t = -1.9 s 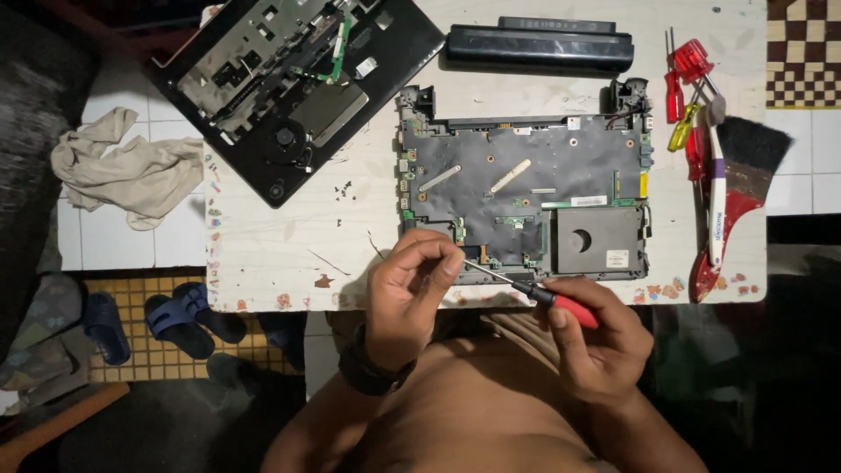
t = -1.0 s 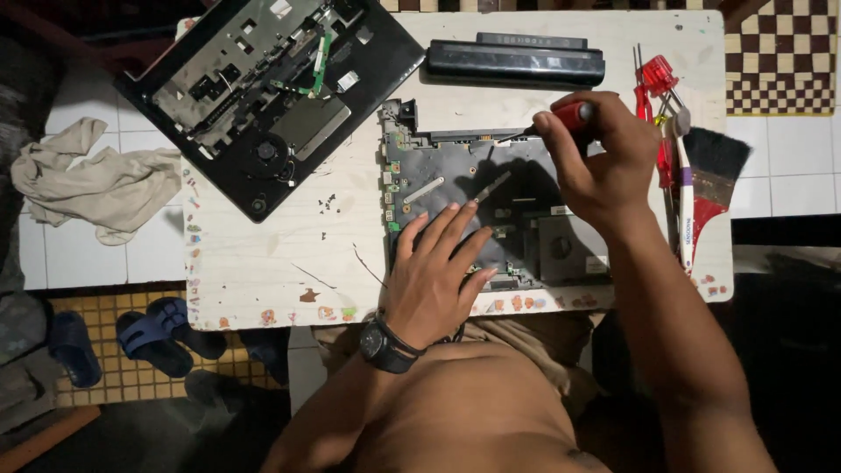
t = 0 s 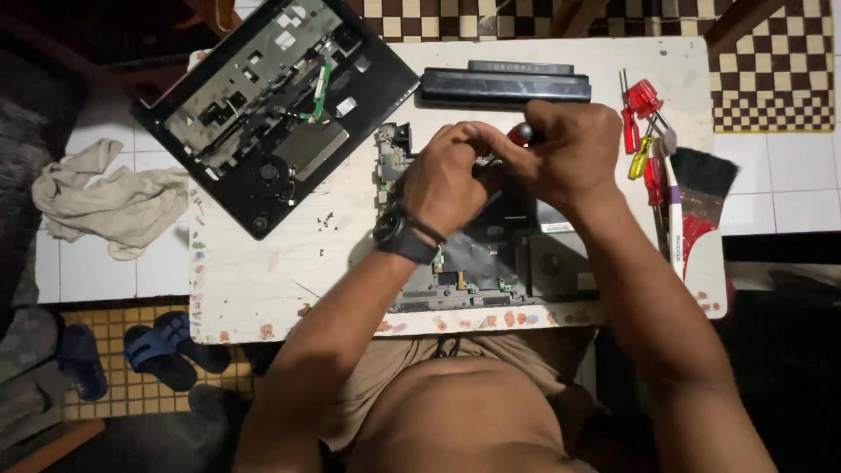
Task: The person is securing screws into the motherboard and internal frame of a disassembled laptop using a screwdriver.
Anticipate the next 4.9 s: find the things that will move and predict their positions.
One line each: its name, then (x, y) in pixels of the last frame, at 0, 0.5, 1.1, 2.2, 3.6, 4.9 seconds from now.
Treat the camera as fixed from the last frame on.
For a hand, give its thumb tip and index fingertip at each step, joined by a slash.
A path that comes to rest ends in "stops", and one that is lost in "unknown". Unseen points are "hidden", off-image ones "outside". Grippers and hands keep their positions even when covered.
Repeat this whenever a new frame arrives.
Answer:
red and black handled screwdriver: (515, 138) (513, 138) (512, 136) (510, 139) (519, 135) (698, 285)
left hand: (489, 169)/(479, 163) (503, 160)/(492, 159) (495, 154)/(496, 151) (503, 158)/(509, 149) (495, 181)/(487, 157) (426, 287)/(427, 228)
right hand: (478, 132)/(531, 143) (489, 143)/(518, 132) (486, 158)/(532, 139) (502, 139)/(500, 121) (499, 137)/(523, 130) (772, 299)/(750, 282)

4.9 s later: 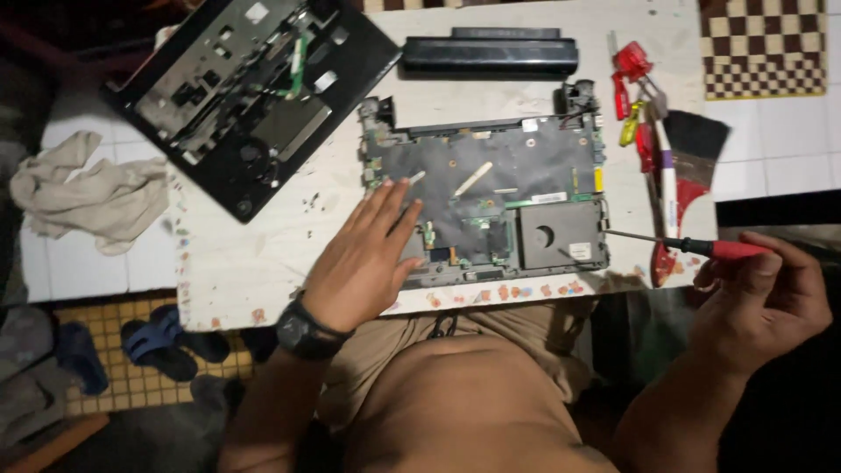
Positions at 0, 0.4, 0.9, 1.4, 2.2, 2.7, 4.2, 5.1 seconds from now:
red and black handled screwdriver: (694, 246) (633, 237) (597, 238) (490, 236) (364, 211) (361, 210) (480, 262) (488, 276)
tiny black screw: hidden hidden hidden hidden (311, 193) (311, 193) (406, 246) (413, 247)
left hand: (420, 262)/(419, 202) (391, 234)/(408, 201) (393, 243)/(401, 210) (288, 248)/(280, 239) (295, 237)/(289, 230) (294, 237)/(289, 230) (398, 244)/(404, 244) (402, 246)/(416, 246)
right hand: (769, 254)/(746, 240) (692, 239)/(679, 223) (650, 236)/(640, 223) (520, 255)/(525, 232) (390, 226)/(390, 207) (385, 224)/(383, 206) (519, 279)/(517, 255) (524, 303)/(531, 273)

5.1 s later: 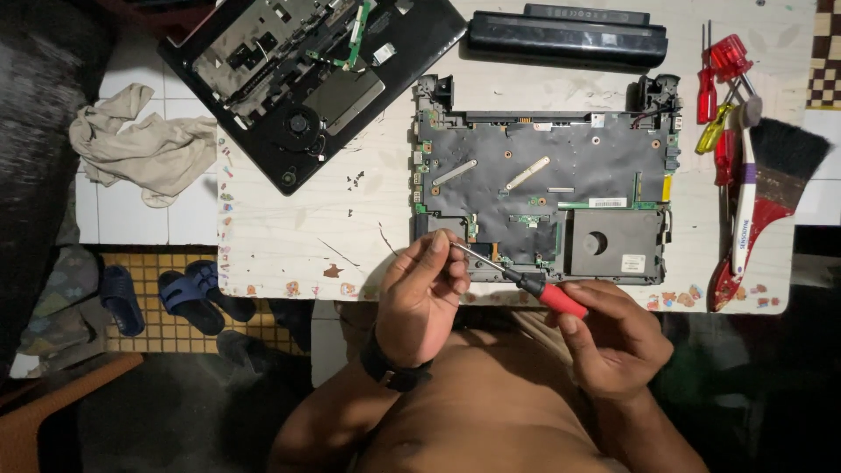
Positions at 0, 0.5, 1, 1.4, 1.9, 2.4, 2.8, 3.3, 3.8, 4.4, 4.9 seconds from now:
red and black handled screwdriver: (528, 282) (517, 284) (516, 287) (516, 287) (508, 287) (518, 288) (564, 279) (607, 221) (595, 210) (582, 190) (576, 181)
tiny black screw: (452, 242) (449, 238) (447, 237) (447, 237) (444, 238) (452, 248) (489, 254) (546, 201) (541, 200) hidden hidden
left hand: (442, 241)/(455, 242) (438, 236)/(453, 238) (434, 235)/(450, 236) (435, 236)/(450, 237) (432, 236)/(450, 238) (443, 245)/(454, 241) (479, 260)/(477, 240) (524, 283)/(517, 241) (521, 280)/(517, 242) (537, 197)/(573, 190) (560, 202)/(553, 196)
right hand: (565, 316)/(576, 286) (550, 318)/(561, 295) (547, 320)/(558, 299) (544, 317)/(557, 297) (536, 327)/(543, 306) (550, 321)/(565, 289) (607, 301)/(601, 277) (646, 224)/(641, 220) (618, 207)/(627, 209) (567, 186)/(607, 192) (575, 187)/(580, 168)

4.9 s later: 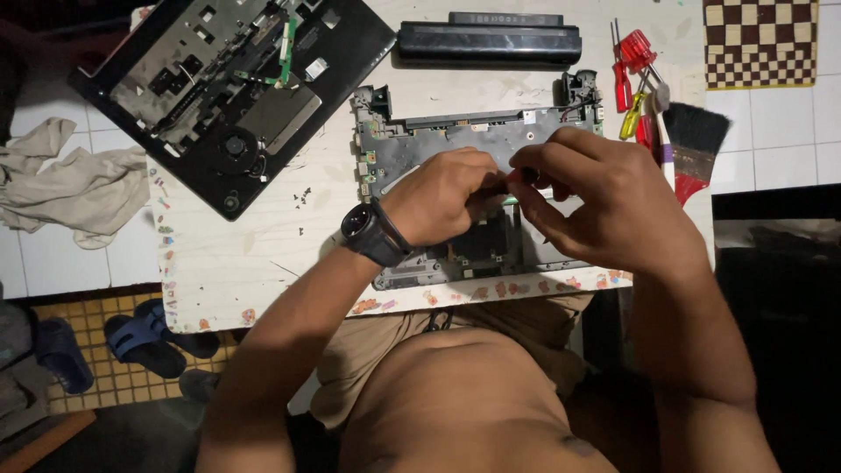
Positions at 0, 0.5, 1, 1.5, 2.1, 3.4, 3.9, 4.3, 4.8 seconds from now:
red and black handled screwdriver: (518, 177) (521, 184) (513, 180) (518, 189) (520, 190) (512, 186) (514, 192) (569, 201) (590, 230)
left hand: (507, 198)/(500, 194) (511, 197)/(484, 200) (512, 205)/(504, 198) (486, 202)/(486, 207) (517, 196)/(514, 187) (493, 235)/(485, 181) (490, 237)/(484, 182) (464, 260)/(476, 202) (455, 258)/(454, 227)
right hand: (515, 184)/(517, 165) (495, 189)/(562, 191) (483, 208)/(541, 179) (512, 195)/(509, 172) (486, 199)/(557, 196) (507, 190)/(535, 182) (501, 194)/(531, 190) (606, 200)/(609, 197) (639, 235)/(636, 222)

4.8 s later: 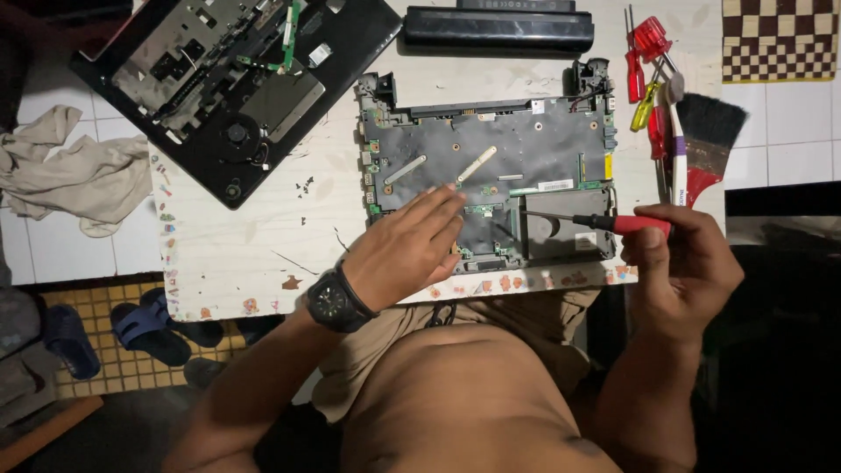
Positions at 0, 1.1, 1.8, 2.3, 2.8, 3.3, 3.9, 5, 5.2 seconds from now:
red and black handled screwdriver: (599, 222) (367, 236) (354, 229) (428, 240) (442, 251) (444, 254) (442, 288) (501, 261) (502, 259)
tiny black screw: hidden (296, 222) (300, 218) (351, 221) (365, 232) (364, 235) (378, 244) (454, 262) (455, 263)
left hand: (459, 249)/(459, 218) (282, 240)/(276, 232) (280, 238)/(276, 231) (316, 239)/(342, 223) (344, 235)/(366, 232) (343, 231)/(364, 231) (364, 247)/(383, 246) (393, 248)/(396, 237) (395, 249)/(396, 236)
right hand: (651, 227)/(647, 214) (396, 252)/(394, 231) (379, 247)/(376, 227) (467, 258)/(467, 231) (477, 270)/(479, 242) (477, 277)/(481, 249) (466, 323)/(481, 296) (508, 265)/(521, 248) (500, 264)/(519, 250)

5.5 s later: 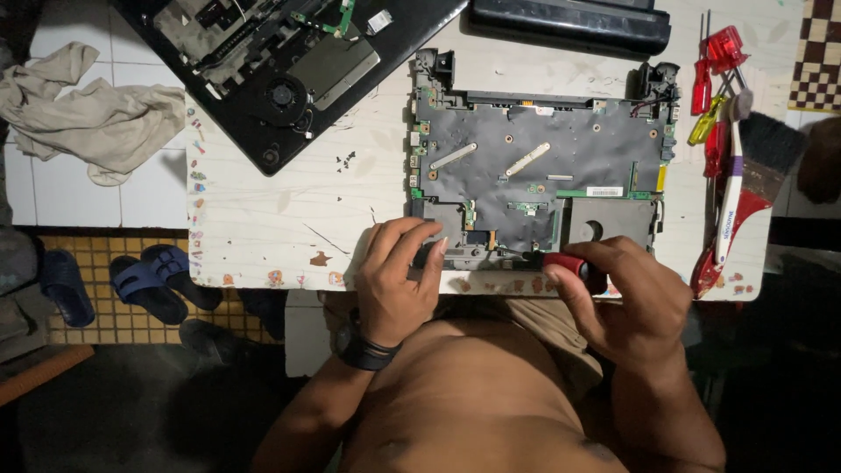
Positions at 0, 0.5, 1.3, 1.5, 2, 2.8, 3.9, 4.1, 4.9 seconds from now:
red and black handled screwdriver: (549, 263) (532, 270) (532, 261) (531, 249) (531, 255) (526, 258) (521, 258) stops
left hand: (439, 240)/(440, 226) (522, 268)/(522, 252) (486, 265)/(533, 231) (534, 278)/(539, 233) (491, 261)/(516, 256) (475, 268)/(539, 240) (476, 268)/(492, 261) (487, 256)/(492, 258) (475, 259)/(503, 199)
right hand: (549, 266)/(569, 252) (513, 265)/(594, 296) (524, 272)/(557, 265) (526, 271)/(575, 260) (526, 293)/(542, 243) (519, 262)/(553, 268) (521, 277)/(552, 276) (520, 268)/(555, 269) (543, 287)/(537, 272)

